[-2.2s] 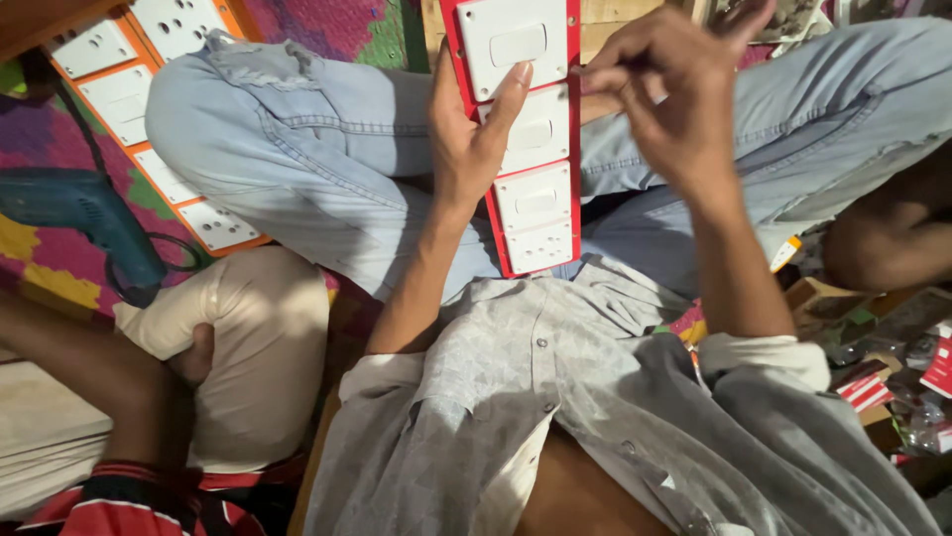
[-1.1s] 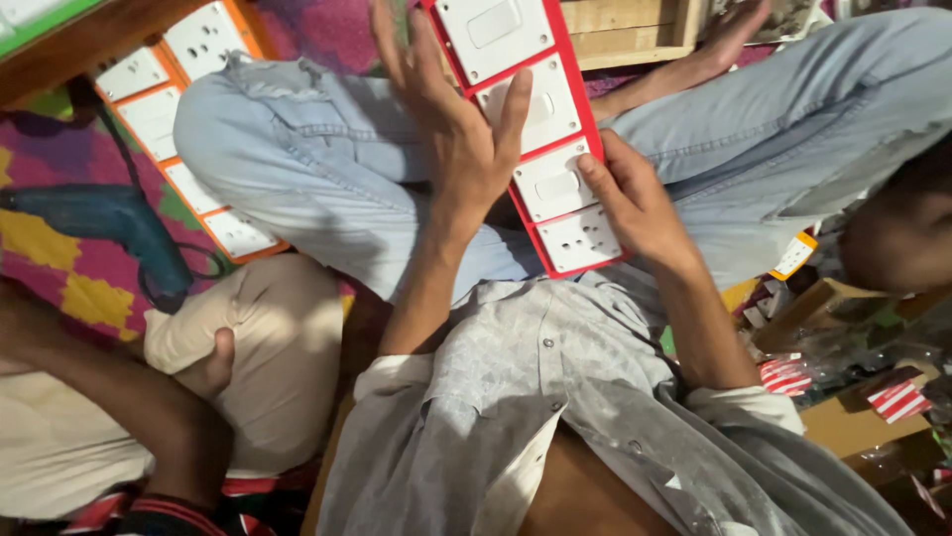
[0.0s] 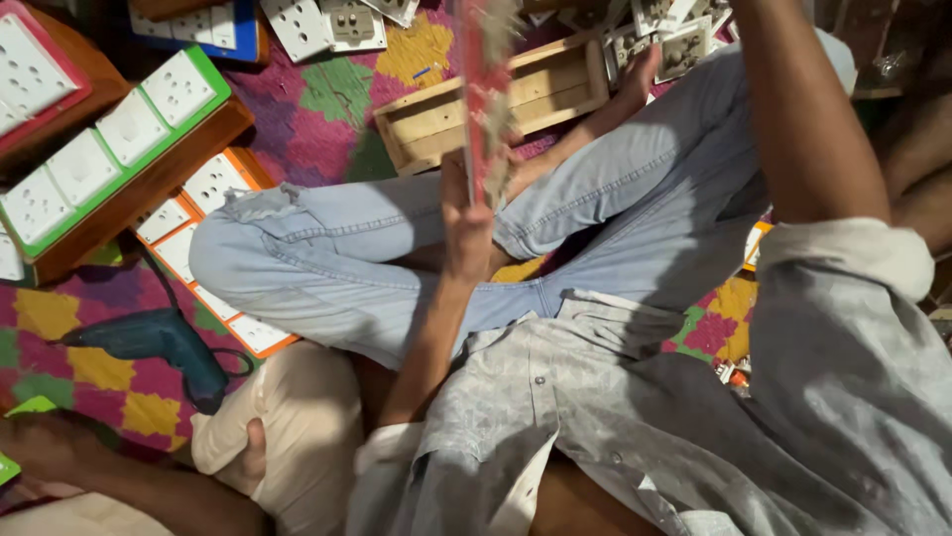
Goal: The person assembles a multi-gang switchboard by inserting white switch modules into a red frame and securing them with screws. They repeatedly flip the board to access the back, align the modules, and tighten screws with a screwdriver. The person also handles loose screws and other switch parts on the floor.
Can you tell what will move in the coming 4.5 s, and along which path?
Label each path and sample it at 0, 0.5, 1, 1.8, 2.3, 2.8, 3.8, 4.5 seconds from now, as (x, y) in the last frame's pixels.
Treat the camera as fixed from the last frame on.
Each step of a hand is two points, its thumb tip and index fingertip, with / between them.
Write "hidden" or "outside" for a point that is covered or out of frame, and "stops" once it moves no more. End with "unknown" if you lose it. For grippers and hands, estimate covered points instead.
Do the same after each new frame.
red switchboard panel with white switches: (485, 82) (442, 106) (452, 127) (465, 157) stops
left hand: (456, 212)/(472, 151) (408, 159)/(473, 118) (407, 157)/(465, 127) (416, 158)/(450, 131) (414, 160)/(449, 134) stops

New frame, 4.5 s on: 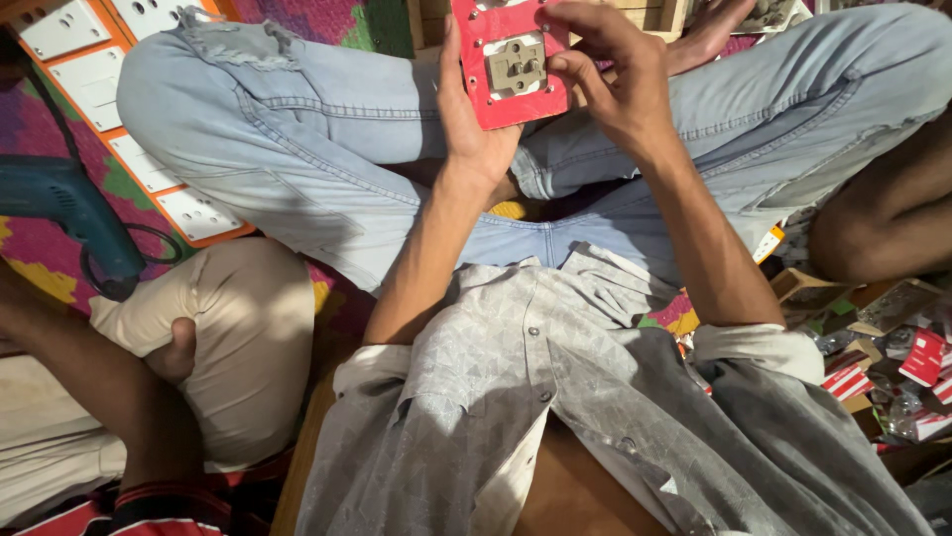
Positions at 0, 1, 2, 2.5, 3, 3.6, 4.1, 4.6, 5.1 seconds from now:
red switchboard panel with white switches: (512, 48) (589, 18) outside (426, 22) (418, 27) (396, 34) (405, 50) (394, 43) (378, 58)
left hand: (444, 31)/(502, 10) (505, 90)/(548, 13) (538, 95)/(524, 43) (532, 93)/(516, 48) (530, 88)/(511, 31) (529, 91)/(510, 51) (539, 104)/(526, 80) (528, 93)/(508, 52) (501, 107)/(482, 62)
right hand: (558, 52)/(561, 25) (599, 91)/(644, 49) unknown

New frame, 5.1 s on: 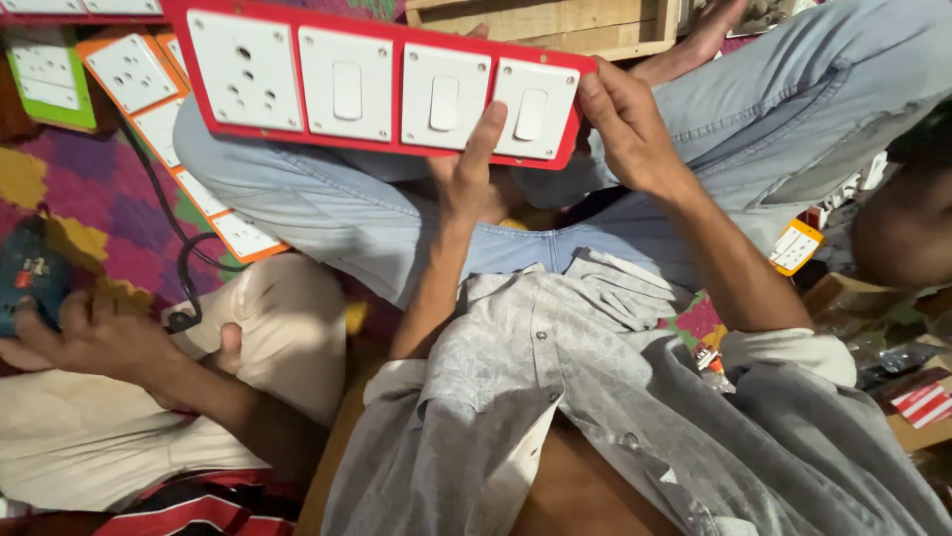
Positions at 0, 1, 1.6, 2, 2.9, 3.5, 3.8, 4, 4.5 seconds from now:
red switchboard panel with white switches: (384, 86) (501, 121) (502, 148) (515, 144) (521, 148) (525, 151) (523, 151) stops
left hand: (499, 120)/(479, 82) (489, 114)/outside (447, 73)/(520, 26) (471, 67)/(536, 35) (493, 79)/(546, 65) (482, 82)/(543, 57) (474, 81)/(537, 50) (470, 85)/(533, 51) (467, 86)/(531, 50)

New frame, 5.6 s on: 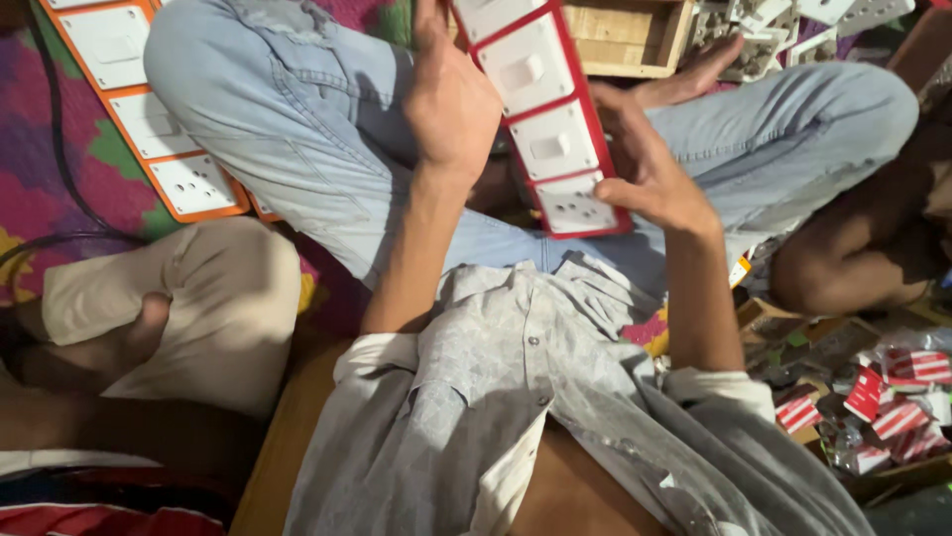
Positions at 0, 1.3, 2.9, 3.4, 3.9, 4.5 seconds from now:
red switchboard panel with white switches: (533, 97) outside (582, 6) (476, 14) outside outside
wooden switchboard box: (610, 37) (610, 37) (564, 44) (529, 18) outside outside
left hand: (425, 39)/outside (476, 46)/outside (482, 15)/(447, 18) outside outside (362, 44)/(313, 23)
right hand: (576, 194)/(579, 88) (585, 42)/outside unknown

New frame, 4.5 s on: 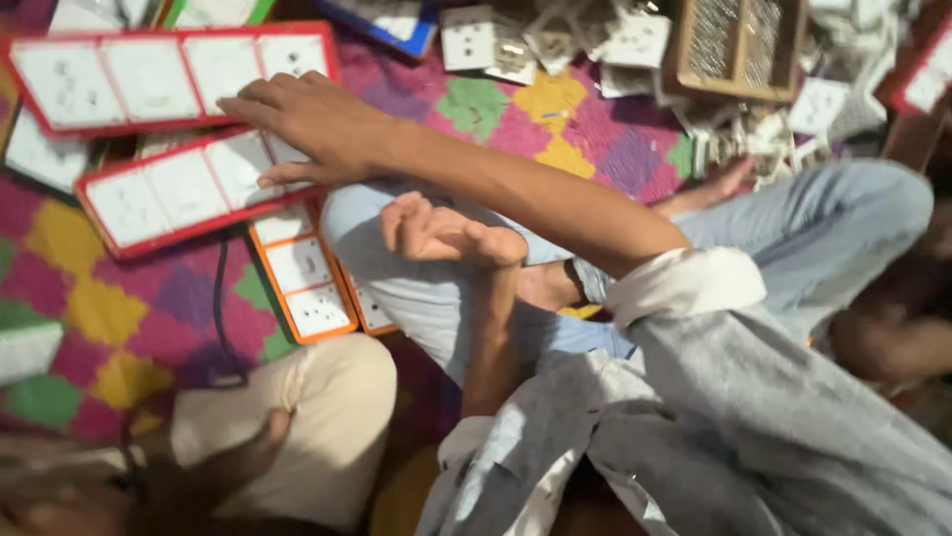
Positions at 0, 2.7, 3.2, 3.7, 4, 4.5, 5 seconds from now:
red switchboard panel with white switches: (171, 77) (247, 75) stops
wooden switchboard box: (178, 119) (419, 81) stops
right hand: (269, 194)/(220, 103) (700, 218)/(722, 185) outside/(944, 88) (731, 263)/(840, 248) (735, 260)/(850, 250) (744, 258)/(856, 250) (749, 260)/(861, 251)

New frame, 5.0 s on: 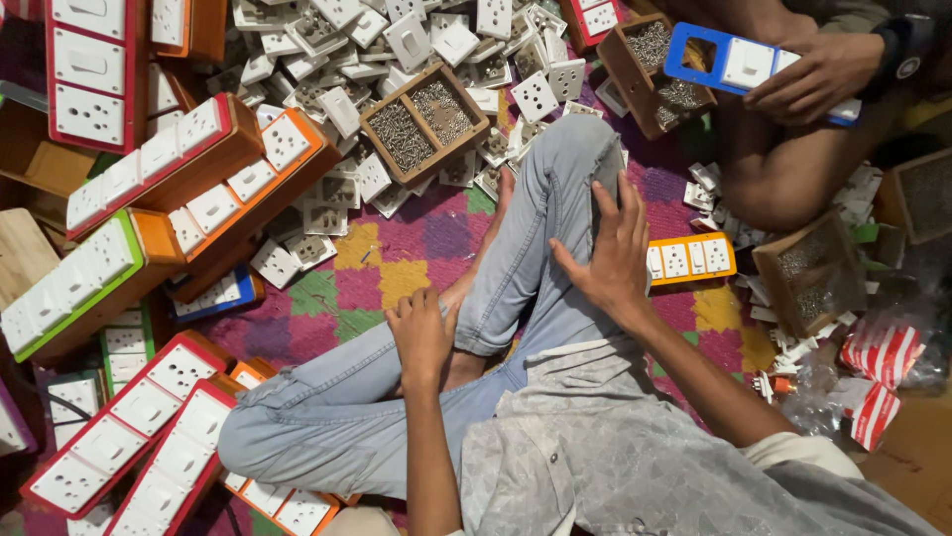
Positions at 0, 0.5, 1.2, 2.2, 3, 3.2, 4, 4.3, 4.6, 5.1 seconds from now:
empty red four-slot frame: hidden hidden (422, 124) (391, 271) (424, 258) (430, 259) (398, 237) (309, 292) (292, 287) (329, 270)
wooden switchboard box: hidden hidden (442, 135) (377, 248) (393, 265) stops
left hand: (456, 305)/(433, 291) (455, 303)/(429, 283) (461, 300)/(436, 283) (363, 307)/(356, 290) (376, 304)/(330, 304) (373, 313)/(384, 290) (326, 328)/(356, 286) (304, 355)/(298, 326) (345, 336)/(287, 326) (352, 330)/(330, 310)
right hand: (553, 243)/(601, 180) (606, 69)/(621, 44) (426, 137)/(458, 130) (452, 224)/(429, 199) (472, 203)/(462, 189) (481, 206)/(457, 179) (571, 475)/(596, 487) (484, 295)/(483, 305) unknown

